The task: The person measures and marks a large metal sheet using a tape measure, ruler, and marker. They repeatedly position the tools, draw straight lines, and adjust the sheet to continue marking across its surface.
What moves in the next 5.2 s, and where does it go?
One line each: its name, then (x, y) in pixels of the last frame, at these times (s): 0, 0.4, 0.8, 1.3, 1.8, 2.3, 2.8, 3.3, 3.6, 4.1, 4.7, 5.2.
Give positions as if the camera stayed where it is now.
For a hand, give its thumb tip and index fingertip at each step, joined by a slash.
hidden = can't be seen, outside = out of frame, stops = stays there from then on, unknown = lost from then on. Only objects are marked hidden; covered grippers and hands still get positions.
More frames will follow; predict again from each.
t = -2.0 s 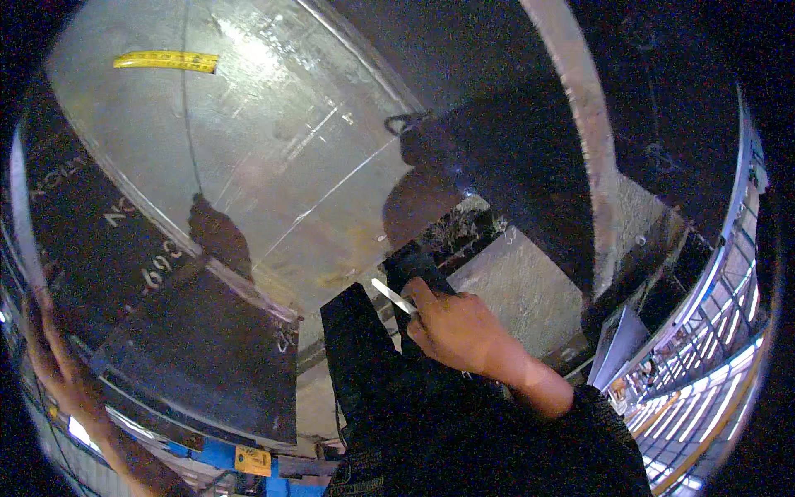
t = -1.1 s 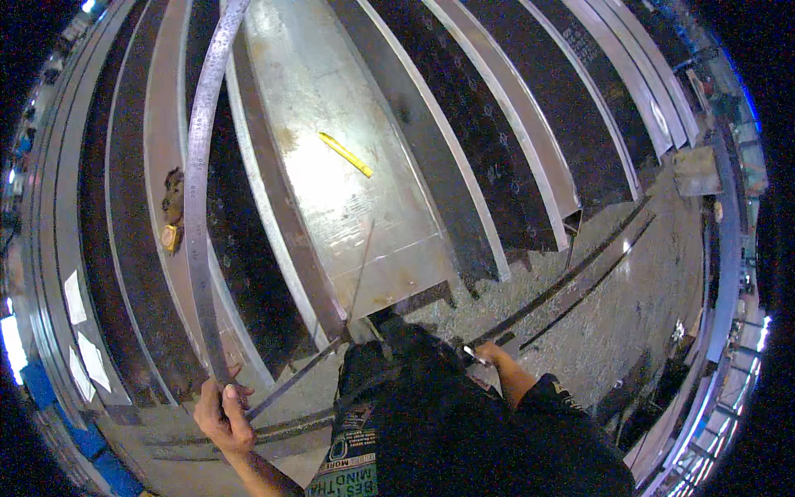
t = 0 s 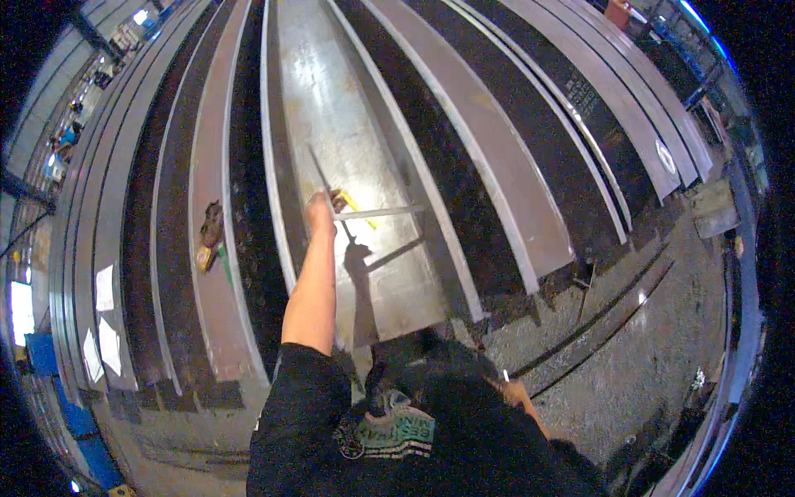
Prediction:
short yellow measuring tape strip: (355, 207) (390, 213) (380, 249) (397, 342) (365, 322) (361, 324) (360, 323) (362, 322) (361, 319) (365, 317) stops
white chalk marker stick: (507, 378) (556, 395) (549, 386) (418, 317) (356, 297) (346, 297) (348, 296) (349, 299) (348, 298) (351, 297) stops
left hand: (320, 190)/(329, 185) (401, 221)/(379, 222) (383, 269)/(377, 268) (418, 326)/(420, 318) (374, 348)/(367, 351) (371, 353)/(365, 354) (369, 353)/(365, 356) (371, 350)/(366, 353) (369, 346)/(363, 348) (374, 347)/(369, 347) (376, 346)/(373, 347) (372, 343)/(367, 343)
right hand: (500, 386)/(502, 393) (551, 398)/(551, 403) (552, 390)/(564, 387) (429, 312)/(420, 306) (360, 289)/(349, 294) (353, 292)/(342, 290) (354, 288)/(341, 288) (355, 291)/(344, 290) (354, 291)/(343, 290) (357, 288)/(347, 288) stops

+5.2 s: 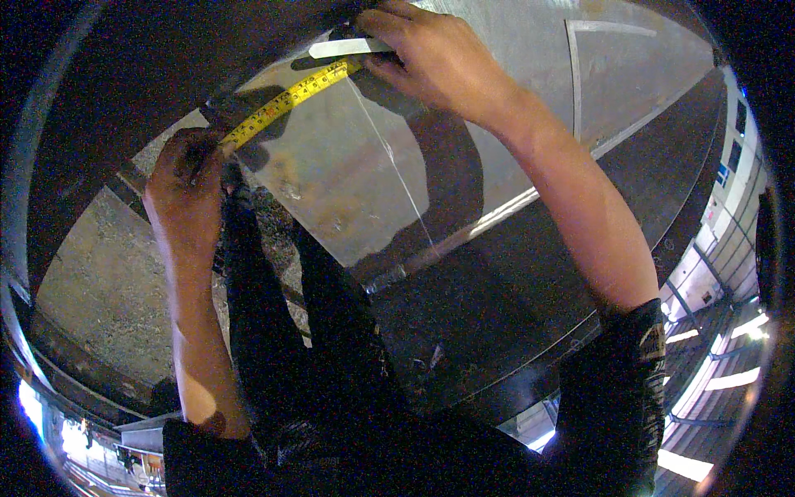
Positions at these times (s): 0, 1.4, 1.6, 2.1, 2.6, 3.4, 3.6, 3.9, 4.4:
short yellow measuring tape strip: (287, 99) (286, 97) (287, 95) (291, 96) (290, 100) (313, 91) stops
white chalk marker stick: (344, 47) (349, 42) (344, 42) (345, 44) (344, 49) (306, 121) stops
left hand: (215, 149)/(211, 135) (215, 145)/(205, 132) (220, 151)/(214, 142) (225, 149)/(223, 147) (220, 152)/(217, 144) (243, 138)/(224, 120) (251, 136)/(229, 120) (245, 140)/(227, 125) (243, 138)/(234, 124)
right hand: (375, 59)/(366, 20) (367, 57)/(364, 21) (363, 56)/(360, 21) (367, 57)/(359, 25) (367, 64)/(359, 28) (316, 138)/(329, 117) (322, 141)/(336, 122) stops

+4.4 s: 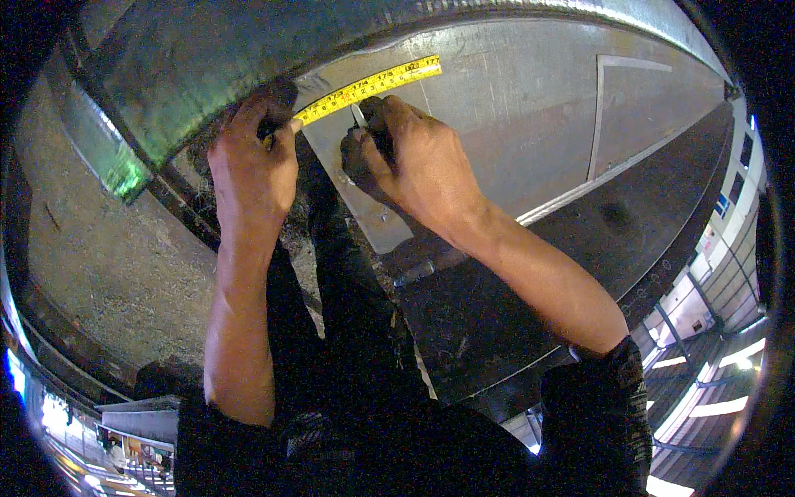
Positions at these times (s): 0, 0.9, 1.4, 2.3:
short yellow measuring tape strip: (364, 87) (356, 89) (271, 179) (256, 235)
white chalk marker stick: (359, 117) (448, 249) (405, 204) hidden
left hand: (283, 125)/(274, 109) (273, 126)/(256, 111) (236, 199)/(227, 192) (206, 214)/(202, 208)
right hand: (366, 136)/(384, 122) (405, 205)/(413, 186) (423, 218)/(419, 186) (407, 249)/(409, 237)

